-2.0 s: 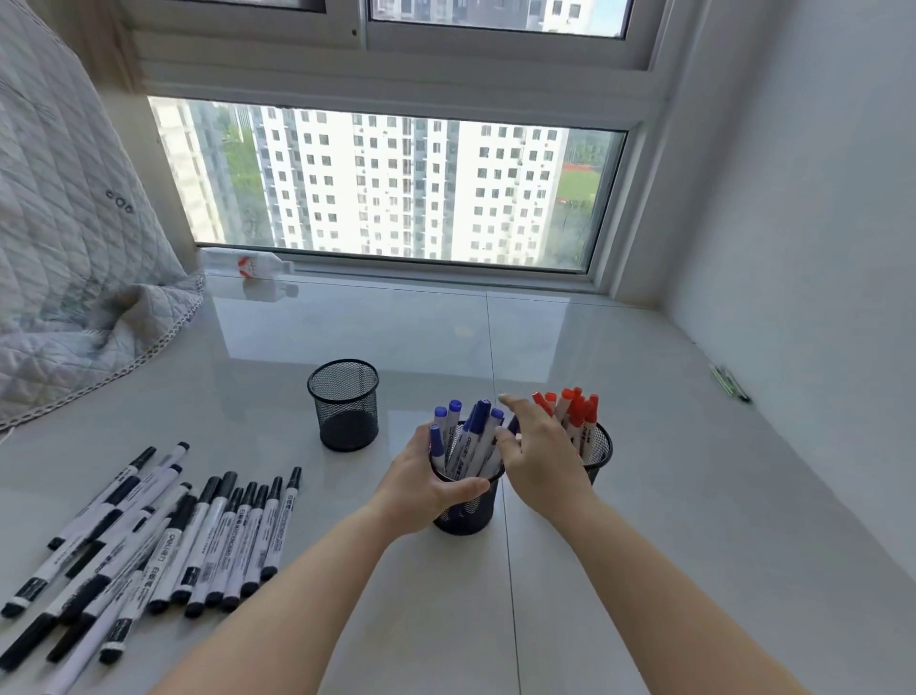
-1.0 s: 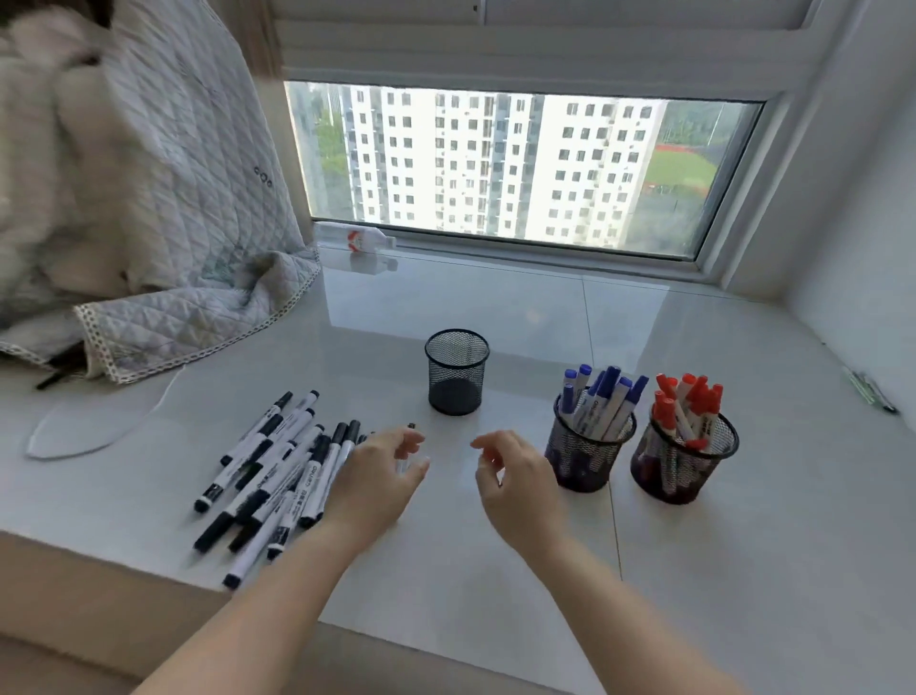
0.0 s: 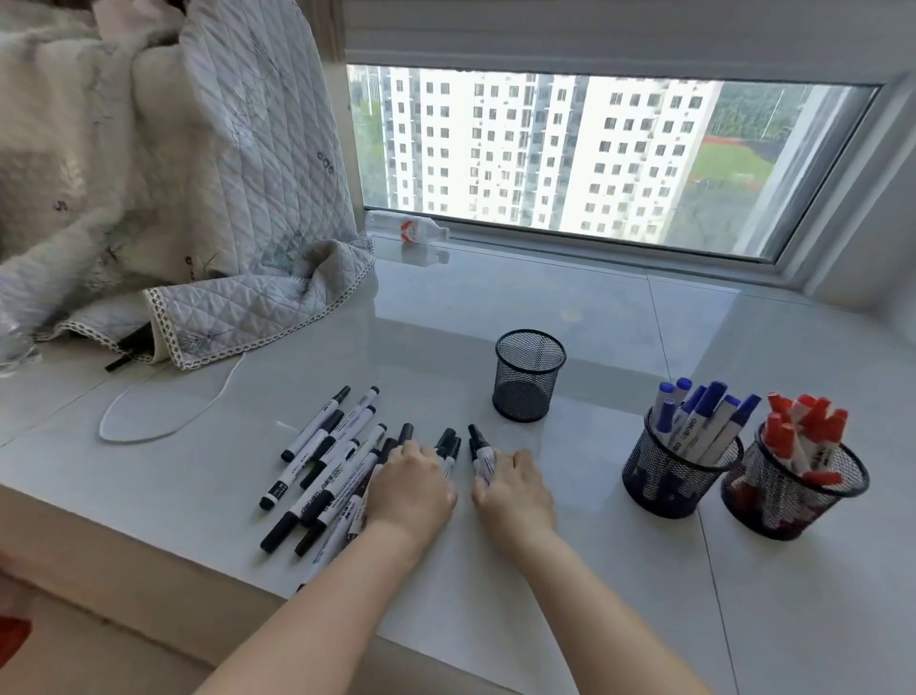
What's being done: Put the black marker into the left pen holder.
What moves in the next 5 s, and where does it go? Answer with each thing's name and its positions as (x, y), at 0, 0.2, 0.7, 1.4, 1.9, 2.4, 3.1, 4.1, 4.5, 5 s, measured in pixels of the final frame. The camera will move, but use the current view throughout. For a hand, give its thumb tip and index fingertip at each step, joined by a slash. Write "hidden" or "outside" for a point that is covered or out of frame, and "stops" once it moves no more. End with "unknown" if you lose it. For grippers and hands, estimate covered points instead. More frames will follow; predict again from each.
black mesh pen holder: (527, 375) (527, 375) (527, 375) (524, 375) (529, 425) (544, 484) (555, 503) stops
bunch of black markers: (484, 461) (509, 464) (556, 437) (570, 309) (567, 365) (588, 427) (582, 454) (587, 460) stops
bunch of black markers: (438, 461) (454, 463) (455, 446) (457, 438) (461, 438) (462, 361) (519, 426) (550, 447) stops
bunch of black markers: (341, 523) (341, 523) (341, 523) (341, 523) (341, 523) (341, 523) (341, 523) (341, 523) (359, 503) (417, 485)
bunch of black markers: (336, 494) (336, 494) (336, 494) (336, 494) (336, 494) (336, 494) (336, 494) (344, 475) (343, 474) (370, 471)
left hand: (449, 469)/(424, 446) (449, 469)/(434, 449) (453, 457)/(439, 458) (462, 441)/(446, 449) (469, 446)/(448, 445) (487, 345)/(489, 364) (540, 411)/(530, 406) (327, 476)/(326, 462) (340, 474)/(334, 457) (382, 473)/(361, 448)
right hand: (482, 470)/(496, 458) (520, 480)/(522, 467) (540, 447)/(554, 460) (542, 308)/(543, 323) (541, 366)/(550, 382) (558, 433)/(562, 435) (574, 426)/(571, 438) (380, 499)/(380, 477) (335, 514)/(350, 500) (398, 501)/(426, 451)

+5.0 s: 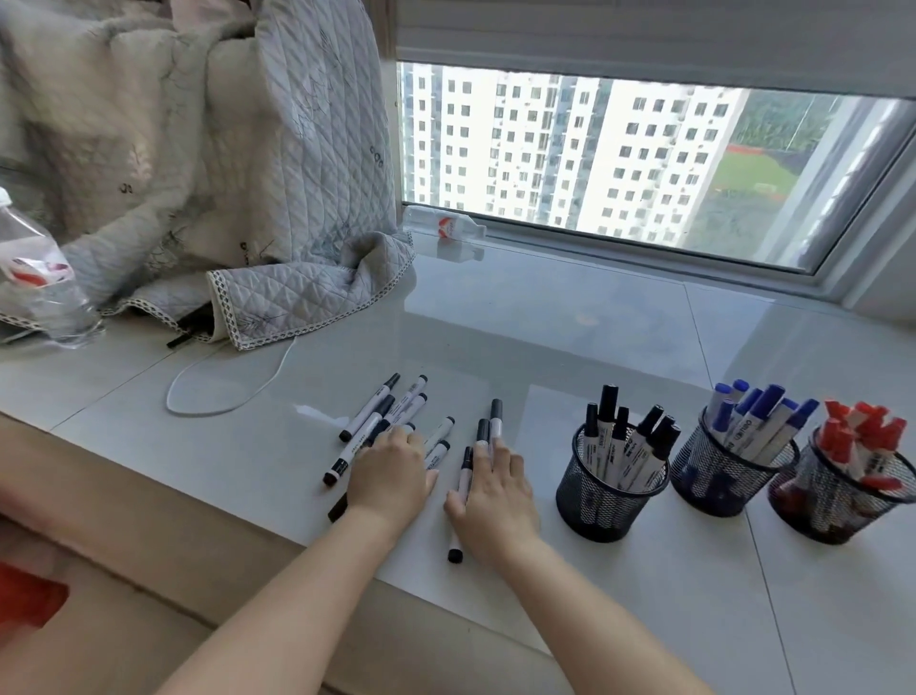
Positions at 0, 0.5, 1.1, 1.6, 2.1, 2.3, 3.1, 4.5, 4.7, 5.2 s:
bunch of black markers: (477, 470) (488, 451) (512, 483) (595, 402) (721, 395) (675, 420) (659, 450) hidden hidden hidden
bunch of black markers: (425, 456) (428, 468) (445, 474) (461, 444) (533, 399) (546, 393) (581, 416) (604, 443) (603, 450) (599, 455)
left hand: (437, 458)/(415, 433) (435, 460)/(410, 449) (454, 465)/(437, 469) (479, 437)/(473, 470) (556, 382)/(550, 413) (564, 371)/(569, 408) (602, 388)/(609, 421) (610, 437)/(599, 413) (620, 459)/(599, 401) (373, 436)/(366, 420)
right hand: (453, 485)/(478, 439) (479, 452)/(501, 418) (505, 499)/(512, 496) (563, 418)/(584, 427) (668, 378)/(692, 411) (632, 409)/(646, 432) (642, 418)/(657, 416) (669, 427)/(661, 402) (656, 425)/(656, 401) (480, 438)/(464, 431)

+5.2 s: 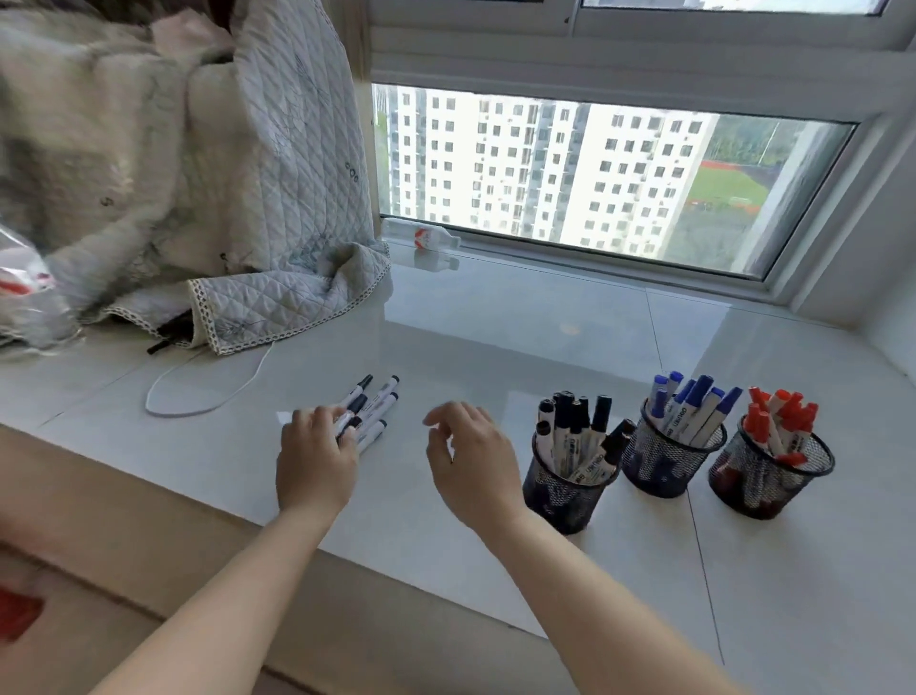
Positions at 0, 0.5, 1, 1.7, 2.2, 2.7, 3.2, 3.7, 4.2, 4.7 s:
bunch of black markers: (361, 440) (349, 458) (382, 423) (412, 414) (449, 467) (669, 399) (605, 430) (597, 432) hidden hidden
bunch of black markers: (355, 410) (345, 414) (344, 400) (360, 399) (381, 436) (449, 407) (491, 389) (517, 392) (523, 417) (537, 425)
left hand: (343, 429)/(338, 415) (335, 420)/(334, 399) (353, 392)/(335, 375) (357, 405)/(331, 392) (372, 453)/(356, 443) (481, 413)/(462, 439) (527, 382)/(524, 396) (547, 372)/(556, 393) (555, 401)/(566, 399) (566, 428)/(565, 414)
right hand: (438, 425)/(424, 419) (352, 451)/(349, 447) (388, 405)/(397, 406) (415, 421)/(424, 418) (453, 476)/(456, 482) (630, 376)/(612, 395) (582, 407)/(597, 400) (597, 405)/(576, 394) (598, 410)/(584, 392) (567, 390)/(559, 346)

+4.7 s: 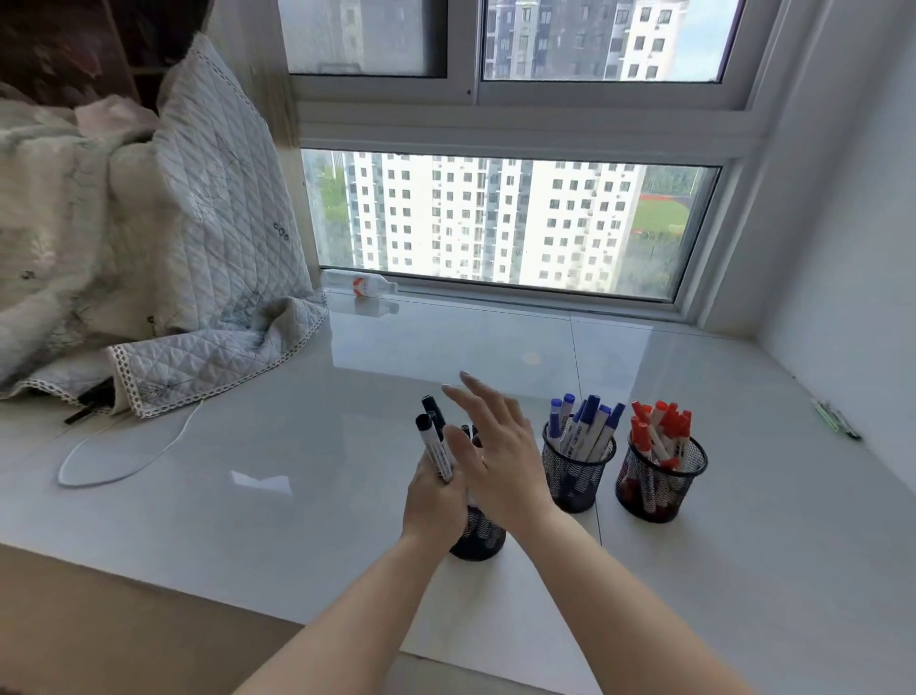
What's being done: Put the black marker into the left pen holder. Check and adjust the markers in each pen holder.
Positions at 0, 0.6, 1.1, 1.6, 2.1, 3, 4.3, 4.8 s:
bunch of black markers: (442, 456) (460, 453) (474, 476) hidden hidden hidden hidden hidden
black-capped white marker: hidden hidden hidden hidden (482, 508) (481, 492) (411, 415) (439, 453)
black-capped white marker: hidden hidden hidden hidden (502, 508) (519, 493) (597, 431) (555, 475)
left hand: (466, 457)/(467, 444) (469, 419)/(463, 420) (463, 437)/(465, 433) (464, 449)/(488, 432) (464, 492)/(465, 462) (497, 471)/(485, 462) (445, 446)/(441, 439) (464, 469)/(459, 480)
right hand: (444, 421)/(439, 382) (470, 397)/(446, 381) (516, 443)/(509, 419) (516, 453)/(520, 419) (498, 498)/(494, 469) (521, 458)/(530, 456) (551, 446)/(552, 437) (521, 488)/(520, 484)

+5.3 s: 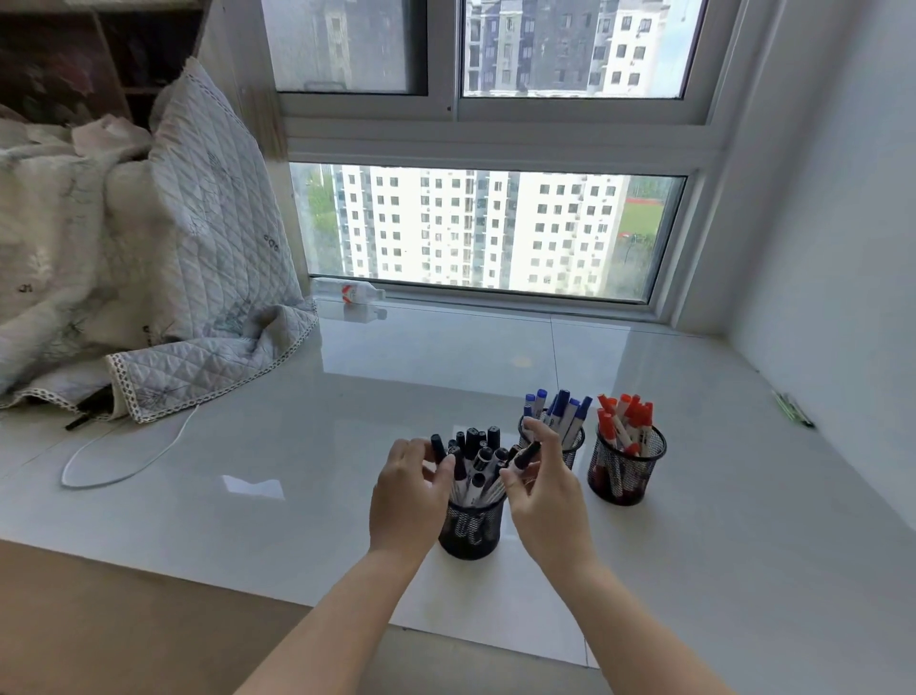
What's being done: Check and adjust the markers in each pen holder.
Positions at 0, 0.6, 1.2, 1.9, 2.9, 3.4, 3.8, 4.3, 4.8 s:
black-capped white marker: hidden hidden (455, 483) (452, 478) (386, 385) (378, 429) (417, 443) (428, 462) (438, 477)
black-capped white marker: hidden hidden (481, 476) (476, 453) (567, 386) (481, 456) (479, 457) (470, 459) hidden
left hand: (448, 452)/(441, 453) (441, 463)/(452, 448) (455, 463)/(451, 451) (460, 450)/(449, 442) (406, 418)/(400, 403) (406, 429)/(413, 443) (439, 451)/(424, 450) (441, 462)/(427, 460) (441, 466)/(418, 434)
right hand: (503, 467)/(517, 426) (486, 478)/(478, 453) (480, 453)/(491, 427) (484, 416)/(495, 417) (509, 408)/(517, 396) (473, 441)/(472, 438) (474, 432)/(476, 415) (468, 419)/(462, 403) (460, 443)/(466, 427)

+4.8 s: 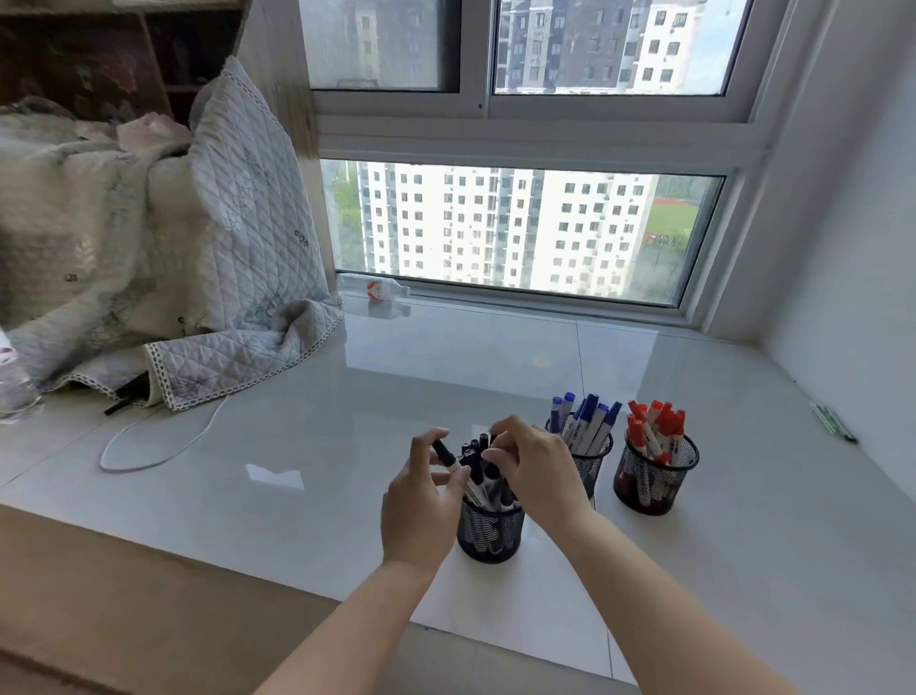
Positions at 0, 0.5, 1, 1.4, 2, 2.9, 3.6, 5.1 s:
black-capped white marker: hidden hidden (514, 480) (514, 479) (558, 435) (610, 397) (557, 420) (502, 480)
left hand: (467, 466)/(445, 433) (479, 491)/(470, 462) (482, 501)/(483, 473) (485, 487)/(454, 459) (469, 464)/(471, 438) (503, 499)/(460, 439) (514, 514)/(473, 458) (516, 527)/(465, 470)
right hand: (487, 444)/(493, 428) (537, 468)/(536, 461) (503, 448)/(513, 437) (504, 448)/(516, 448) (591, 392)/(593, 408) (564, 418)/(563, 405) (523, 437)/(531, 429) (515, 454)/(512, 450)

